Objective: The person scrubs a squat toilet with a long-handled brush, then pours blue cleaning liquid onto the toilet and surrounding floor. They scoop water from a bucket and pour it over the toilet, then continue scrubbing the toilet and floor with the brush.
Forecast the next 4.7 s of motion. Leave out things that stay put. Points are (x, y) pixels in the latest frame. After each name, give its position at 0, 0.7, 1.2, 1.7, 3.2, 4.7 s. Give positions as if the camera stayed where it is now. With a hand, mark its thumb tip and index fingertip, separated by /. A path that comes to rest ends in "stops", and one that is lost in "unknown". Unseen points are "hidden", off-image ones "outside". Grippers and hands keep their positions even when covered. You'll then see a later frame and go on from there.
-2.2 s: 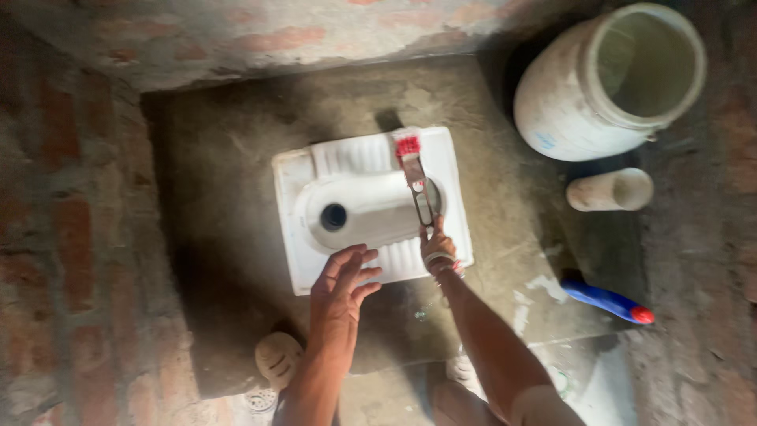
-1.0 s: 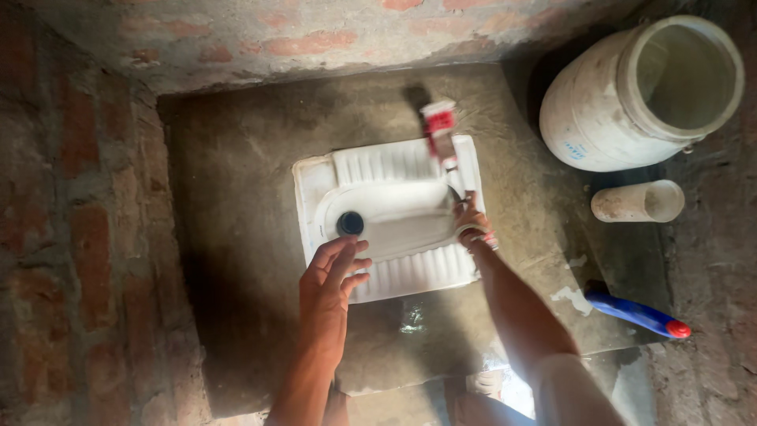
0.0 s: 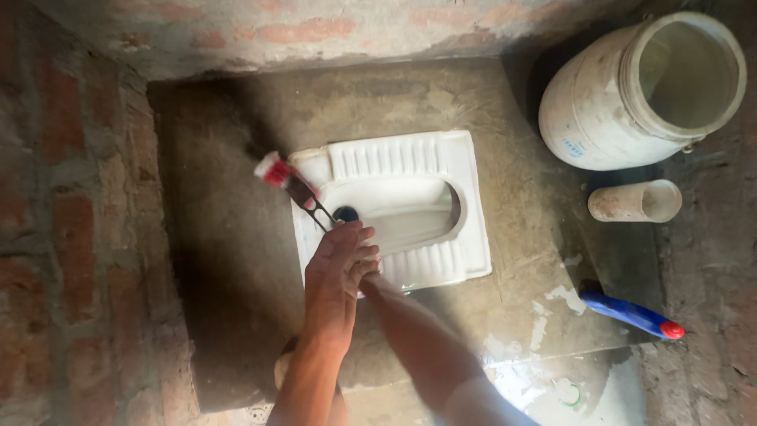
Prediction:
long-handled toilet brush with red and white bristles: (323, 218) (321, 215) (449, 194) (444, 182) (417, 170) (449, 207)
left hand: (348, 241)/(359, 230) (333, 237)/(344, 226) (326, 247)/(342, 235) (345, 233)/(358, 223) (242, 220)/(260, 197) (322, 245)/(337, 226)
right hand: (359, 247)/(374, 246) (351, 260)/(346, 245) (430, 226)/(435, 207) (450, 219)/(465, 195) (421, 191)/(435, 174) (448, 226)/(459, 223)

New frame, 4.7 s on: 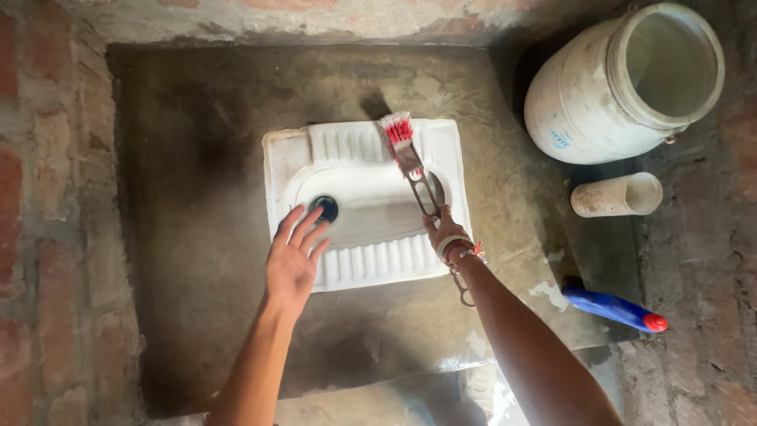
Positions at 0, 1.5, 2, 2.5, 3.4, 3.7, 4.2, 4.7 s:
long-handled toilet brush with red and white bristles: (426, 198) (435, 235) (441, 233) (450, 208) (401, 212) (408, 212) (371, 228) (458, 221)
left hand: (285, 225)/(305, 207) (418, 263)/(408, 258) (424, 260)/(417, 257) (389, 250)/(383, 245) (337, 272)/(334, 269) (426, 272)/(425, 269) (417, 278)/(399, 275) (328, 233)/(347, 225)
right hand: (423, 216)/(436, 214) (429, 233)/(432, 237) (437, 234)/(446, 239) (446, 220)/(457, 221) (407, 230)/(413, 224) (405, 226)/(417, 231) (358, 235)/(374, 239) (458, 230)/(462, 245)

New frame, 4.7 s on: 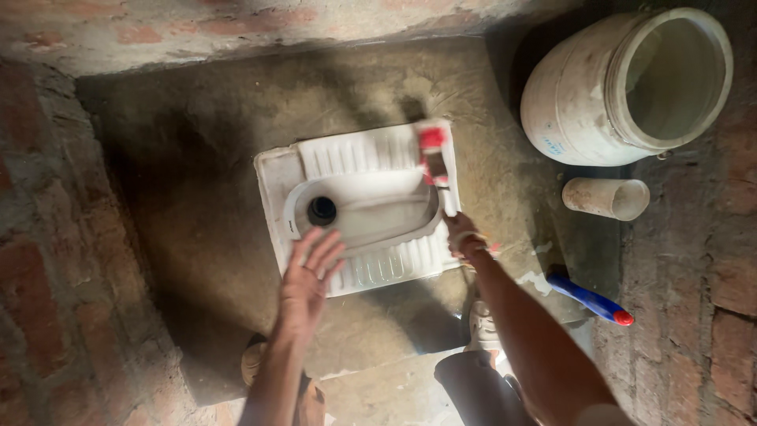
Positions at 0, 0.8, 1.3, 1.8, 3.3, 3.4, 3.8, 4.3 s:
long-handled toilet brush with red and white bristles: (447, 199) (430, 213) (419, 210) (427, 186) (480, 181) (441, 180) (371, 182) (396, 186)
left hand: (294, 246)/(318, 229) (254, 279)/(274, 256) (243, 279)/(265, 254) (235, 285)/(257, 256) (225, 275)/(252, 247) (226, 273)/(254, 245) (230, 269)/(258, 241) (236, 260)/(264, 235)
right hand: (446, 209)/(450, 224) (426, 227)/(439, 235) (420, 220)/(435, 214) (424, 198)/(442, 203) (466, 195)/(479, 205) (430, 196)/(444, 197) (375, 198)/(379, 186) (400, 198)/(410, 198)

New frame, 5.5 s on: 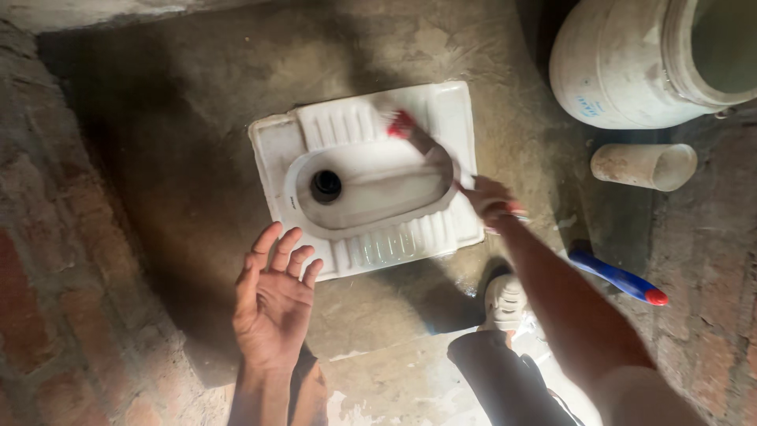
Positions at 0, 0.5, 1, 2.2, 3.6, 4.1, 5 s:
long-handled toilet brush with red and white bristles: (455, 173) (358, 161) (391, 147) (363, 281) (467, 199) (371, 237) (480, 233)
left hand: (247, 262)/(276, 229) (242, 265)/(271, 230) (254, 312)/(275, 290) (191, 283)/(229, 230) (332, 273)/(314, 242) (169, 297)/(246, 231) (205, 287)/(274, 224)
right hand: (451, 181)/(466, 186) (357, 173)/(376, 172) (395, 152)/(413, 160) (372, 295)/(384, 291) (435, 173)/(437, 161) (389, 198)/(392, 190) (478, 252)/(490, 250)

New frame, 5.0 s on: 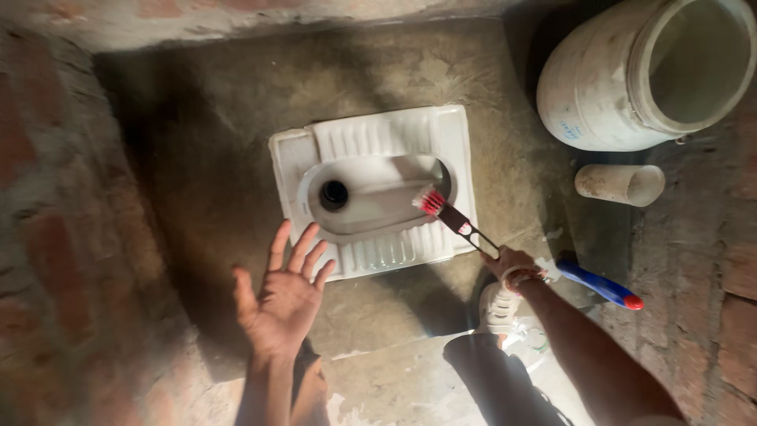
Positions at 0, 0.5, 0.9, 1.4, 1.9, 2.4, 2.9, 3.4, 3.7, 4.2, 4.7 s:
long-handled toilet brush with red and white bristles: (480, 240) (434, 266) (391, 263) (462, 272) (477, 281) (375, 287) (462, 260) (502, 262) (442, 271) (523, 271) (364, 281)
left hand: (232, 270)/(290, 221) (219, 274)/(273, 227) (210, 261)/(265, 210) (225, 255)/(279, 210) (205, 268)/(260, 211) (214, 279)/(273, 221) (200, 281)/(257, 223) (199, 280)/(253, 225) (205, 282)/(257, 227) (202, 282)/(255, 225) (195, 281)/(252, 221)
right hand: (478, 259)/(490, 257) (446, 280)/(444, 267) (403, 276)/(394, 283) (466, 285)/(483, 293) (486, 293)/(505, 293) (399, 290)/(406, 291) (470, 270)/(481, 269) (503, 271)/(511, 278) (449, 283)/(462, 282) (512, 282)/(539, 291) (361, 284)/(371, 282)

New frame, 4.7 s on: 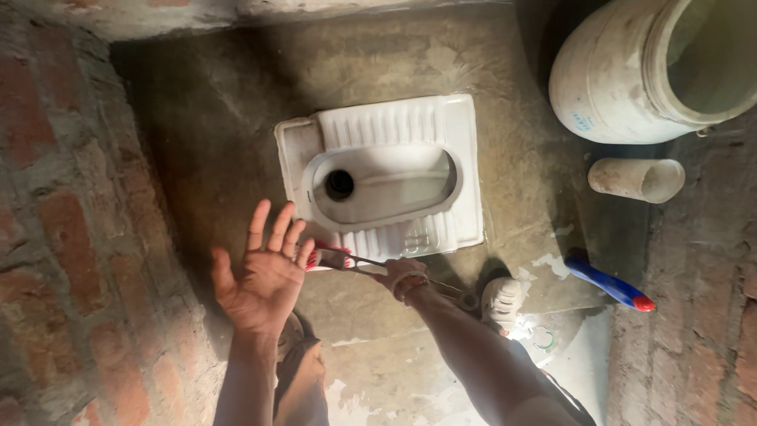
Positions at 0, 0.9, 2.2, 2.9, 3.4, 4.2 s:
long-handled toilet brush with red and white bristles: (371, 267) (476, 269) (489, 185) (480, 153) (456, 160) (397, 177)
left hand: (214, 253)/(267, 202) (228, 243)/(278, 198) (241, 241)/(294, 200) (238, 244)/(262, 224) (237, 243)/(267, 215) (203, 253)/(241, 219)
right hand: (369, 270)/(379, 269) (477, 284)/(482, 282) (482, 198)/(493, 219) (476, 162)/(477, 186) (447, 165)/(445, 192) (402, 203)/(391, 174)

